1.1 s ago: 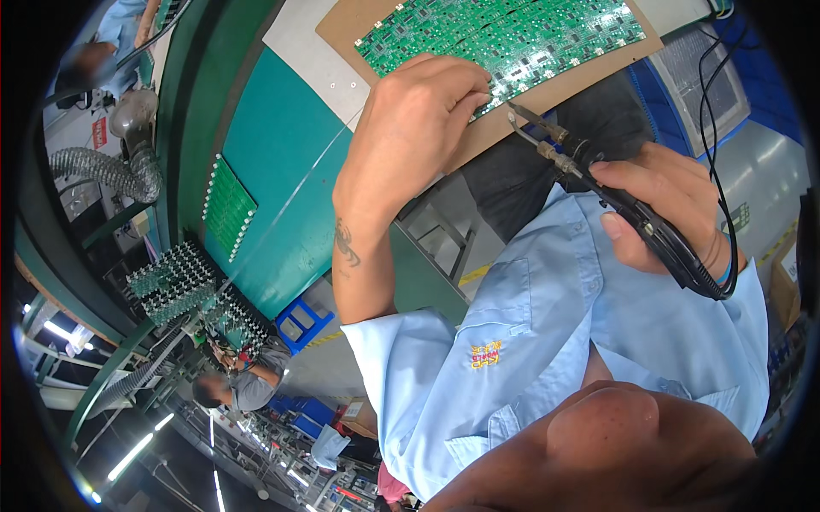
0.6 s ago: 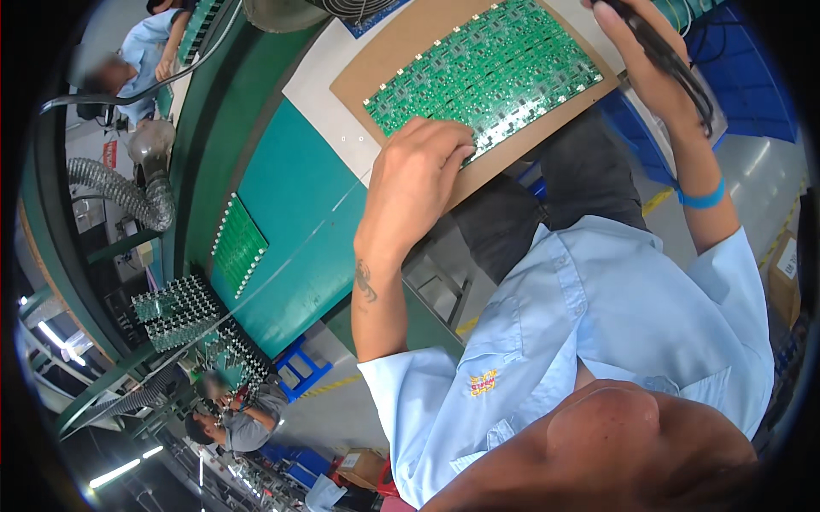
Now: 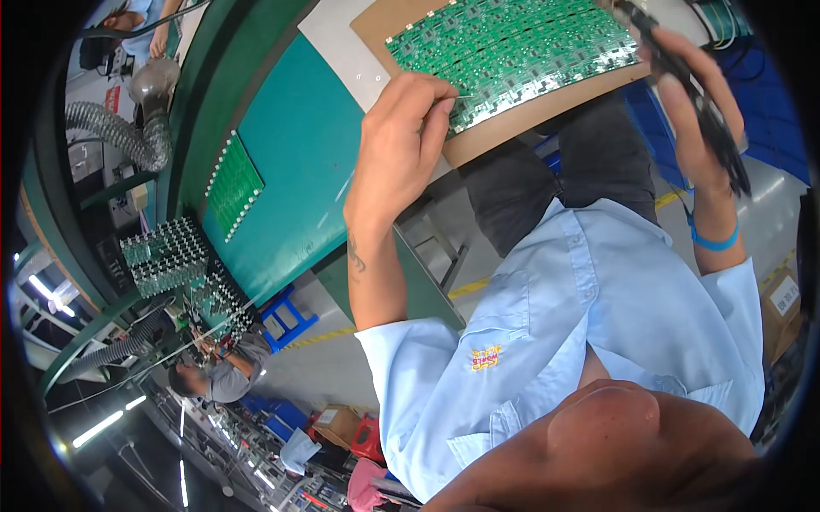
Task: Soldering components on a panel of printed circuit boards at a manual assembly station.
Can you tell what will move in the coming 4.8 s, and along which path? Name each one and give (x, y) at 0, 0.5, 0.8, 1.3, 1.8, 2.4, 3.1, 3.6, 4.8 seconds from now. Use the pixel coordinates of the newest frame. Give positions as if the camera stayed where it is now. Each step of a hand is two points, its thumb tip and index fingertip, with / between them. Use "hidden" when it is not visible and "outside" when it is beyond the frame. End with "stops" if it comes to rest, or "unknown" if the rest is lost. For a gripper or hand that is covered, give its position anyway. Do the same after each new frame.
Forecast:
black soldering iron with twin tips: (679, 77) (616, 174) (600, 189) (583, 190) (577, 188) (578, 194) (579, 197) (557, 202) (544, 200)
thin silver solder wire: (336, 202) (324, 187) (321, 147) (314, 160) (310, 152) (314, 147) (295, 211) (292, 164) (292, 162)
left hand: (455, 107)/(456, 103) (456, 108)/(460, 102) (464, 112)/(465, 108) (466, 117)/(465, 112) (469, 118)/(468, 111) (470, 116)/(476, 107) (444, 122)/(440, 123) (448, 127)/(444, 120) (452, 119)/(455, 116)
right hand: (665, 79)/(655, 31) (611, 206)/(603, 157) (593, 216)/(586, 172) (580, 212)/(572, 172) (575, 210)/(565, 170) (574, 216)/(565, 174) (580, 222)/(570, 178) (562, 226)/(549, 182) (547, 223)/(537, 182)

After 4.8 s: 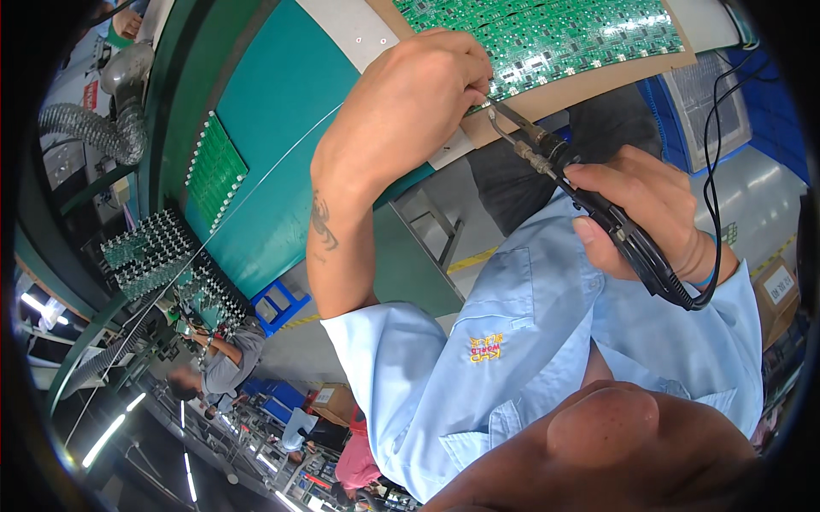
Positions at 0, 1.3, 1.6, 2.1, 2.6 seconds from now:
thin silver solder wire: (275, 161) (256, 212) stops
green printed circuit board panel: (536, 28) (536, 28) (536, 28) (536, 28) (520, 12)
left hand: (465, 93)/(468, 89) (359, 146)/(371, 104) (395, 98)/(383, 42) (414, 87)/(381, 38) (411, 90)/(371, 39)

